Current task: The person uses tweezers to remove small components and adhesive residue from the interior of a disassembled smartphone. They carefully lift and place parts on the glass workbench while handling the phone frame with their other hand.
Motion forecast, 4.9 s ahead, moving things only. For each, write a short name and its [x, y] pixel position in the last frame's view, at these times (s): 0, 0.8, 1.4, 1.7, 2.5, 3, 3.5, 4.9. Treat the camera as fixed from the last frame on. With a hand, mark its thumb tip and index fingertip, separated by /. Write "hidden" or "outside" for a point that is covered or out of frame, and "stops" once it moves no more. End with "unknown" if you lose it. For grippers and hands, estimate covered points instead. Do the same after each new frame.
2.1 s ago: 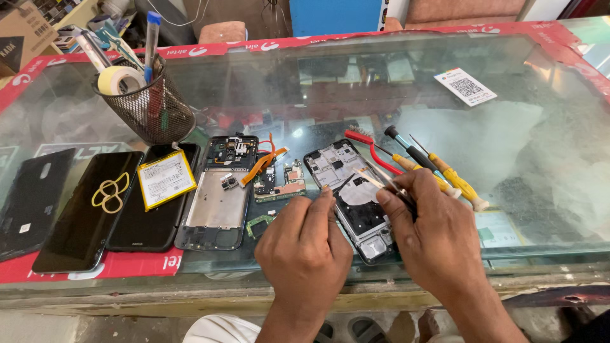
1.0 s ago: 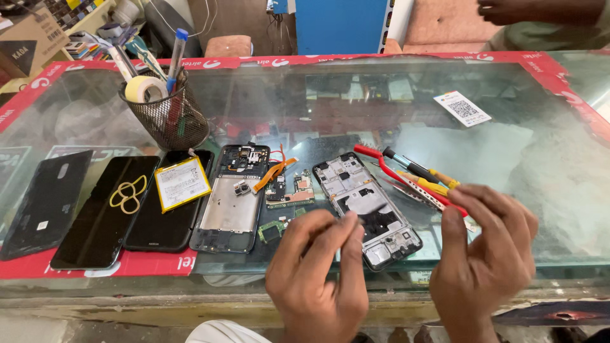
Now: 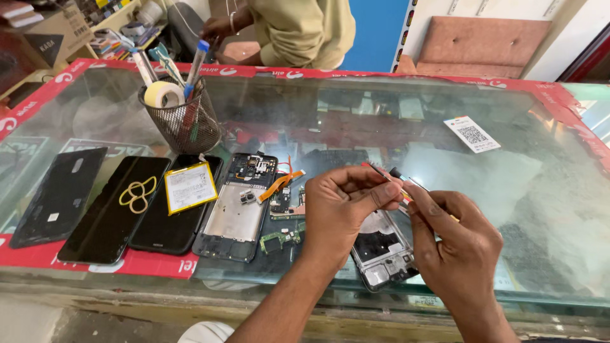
flat metal scalpel: [405, 193] [394, 202] [392, 212] [392, 213] [390, 201] [390, 201] [406, 214] [386, 201]
left hand: [392, 185]/[388, 178] [365, 188]/[367, 188] [362, 196]/[366, 192] [369, 190]/[370, 189] [358, 194]/[349, 184] [362, 191]/[326, 167] [325, 171]/[303, 144] [375, 329]/[358, 326]
right hand: [416, 207]/[411, 181] [400, 211]/[404, 190] [398, 220]/[400, 206] [408, 220]/[402, 226] [394, 208]/[399, 194] [391, 208]/[397, 197] [430, 199]/[419, 224] [396, 204]/[400, 199]

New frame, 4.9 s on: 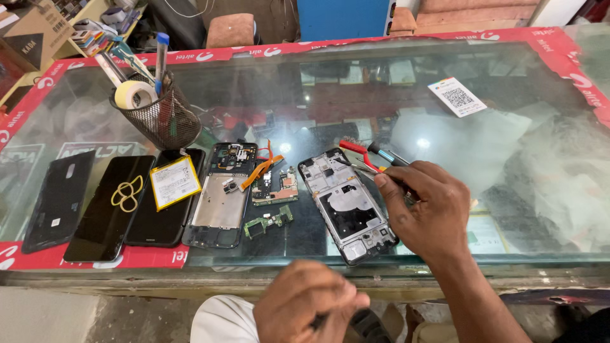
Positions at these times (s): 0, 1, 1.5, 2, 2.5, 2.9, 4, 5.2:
left hand: [365, 297]/[347, 296] [348, 183]/[344, 168] [357, 185]/[346, 182] [344, 176]/[331, 205] [358, 191]/[352, 181] [350, 186]/[343, 196] [359, 193]/[350, 172] [345, 183]/[342, 202]
right hand: [383, 177]/[387, 171] [378, 182]/[380, 170] [365, 187]/[362, 178] [367, 190]/[360, 175] [373, 186]/[375, 180] [366, 192]/[365, 182] [375, 190]/[370, 175] [382, 206]/[364, 186]

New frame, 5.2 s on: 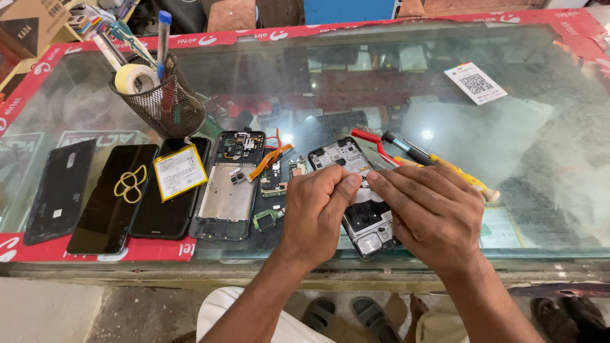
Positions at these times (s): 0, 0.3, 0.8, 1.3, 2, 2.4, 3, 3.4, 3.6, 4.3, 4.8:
flat metal scalpel: [383, 164] [383, 163] [383, 163] [380, 161] [384, 164] [383, 163] [384, 164] [386, 166] [386, 166] [385, 174] [402, 203]
left hand: [356, 174]/[352, 193] [356, 168]/[349, 198] [378, 183]/[373, 170] [367, 184]/[374, 164] [363, 185]/[373, 164] [359, 185]/[374, 165] [365, 176]/[361, 168] [365, 177]/[361, 171] [361, 176]/[356, 173] [340, 162]/[338, 164] [377, 247]/[363, 222]
right hand: [394, 198]/[376, 176] [387, 189]/[373, 170] [381, 176]/[382, 170] [384, 179]/[384, 171] [381, 187]/[381, 173] [381, 190]/[378, 175] [384, 180]/[383, 172] [384, 182]/[387, 177] [381, 183]/[385, 178] [391, 176]/[395, 175] [435, 161]/[430, 145]

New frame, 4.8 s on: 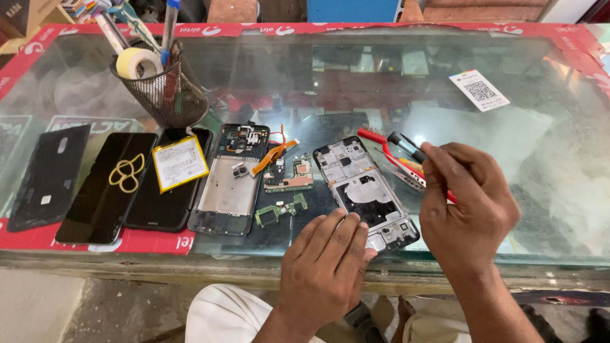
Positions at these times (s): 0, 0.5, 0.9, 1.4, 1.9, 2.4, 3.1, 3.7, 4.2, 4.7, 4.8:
flat metal scalpel: [402, 205] [410, 234] [411, 226] [407, 229] [411, 225] [409, 227] [397, 232] [412, 230] [427, 206] [440, 188] [439, 187]
left hand: [376, 249]/[363, 223] [374, 261]/[360, 227] [377, 274]/[365, 237] [377, 274]/[362, 240] [368, 267]/[361, 236] [368, 268]/[362, 239] [364, 262]/[359, 238] [373, 268]/[361, 239] [370, 263]/[359, 233] [366, 252]/[362, 225] [366, 251]/[362, 226]
right hand: [437, 165]/[434, 149] [425, 249]/[406, 205] [422, 224]/[432, 204] [408, 229]/[419, 226] [409, 217]/[417, 217] [408, 226]/[414, 219] [392, 238]/[392, 229] [409, 227]/[417, 220] [434, 206]/[440, 199] [472, 182]/[454, 176] [471, 178]/[454, 171]

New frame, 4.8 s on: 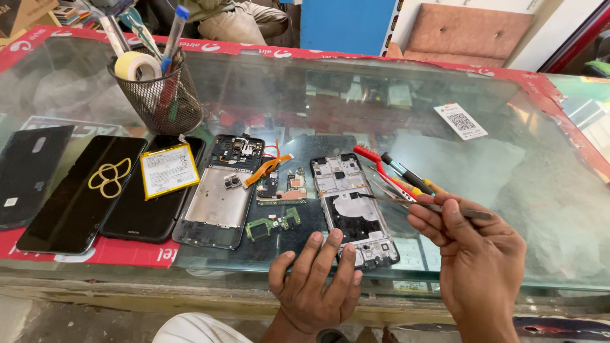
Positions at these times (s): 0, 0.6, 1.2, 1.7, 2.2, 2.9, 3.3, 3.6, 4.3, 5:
flat metal scalpel: [429, 207] [400, 223] [411, 215] [427, 184] stops
perforated silver tweezers: [398, 191] [398, 191] [398, 191] [398, 191] [431, 211] [398, 216] [407, 208] [405, 213] [394, 213] [395, 209]
left hand: [354, 273]/[350, 246] [358, 272]/[350, 250] [354, 272]/[347, 250] [357, 278]/[349, 249] [356, 277]/[349, 248] [363, 278]/[353, 240] [366, 278]/[356, 242] [364, 278]/[355, 244] stops
right hand: [455, 202]/[438, 196] [401, 229]/[405, 217] [410, 223]/[401, 201] [429, 182]/[434, 173] [420, 207]/[434, 197] [400, 220]/[403, 209] [404, 219]/[415, 207] [401, 227]/[410, 203] [404, 222]/[407, 216] [403, 219]/[403, 208]

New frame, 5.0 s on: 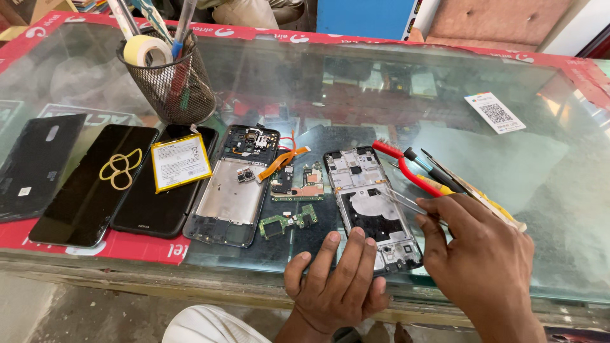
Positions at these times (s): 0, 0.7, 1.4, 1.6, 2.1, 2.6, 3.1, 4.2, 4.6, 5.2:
perforated silver tweezers: [419, 208] [409, 196] [402, 197] [402, 204] [393, 204] [393, 207] [394, 203] [391, 200] [388, 206] [389, 205]
right hand: [424, 217]/[425, 206] [431, 217]/[429, 204] [424, 224]/[415, 206] [425, 216]/[417, 200] [409, 225]/[401, 199] [408, 219]/[400, 200] [398, 214]/[400, 195] [402, 203]/[406, 192] [397, 204]/[399, 196] [406, 205]/[408, 197]

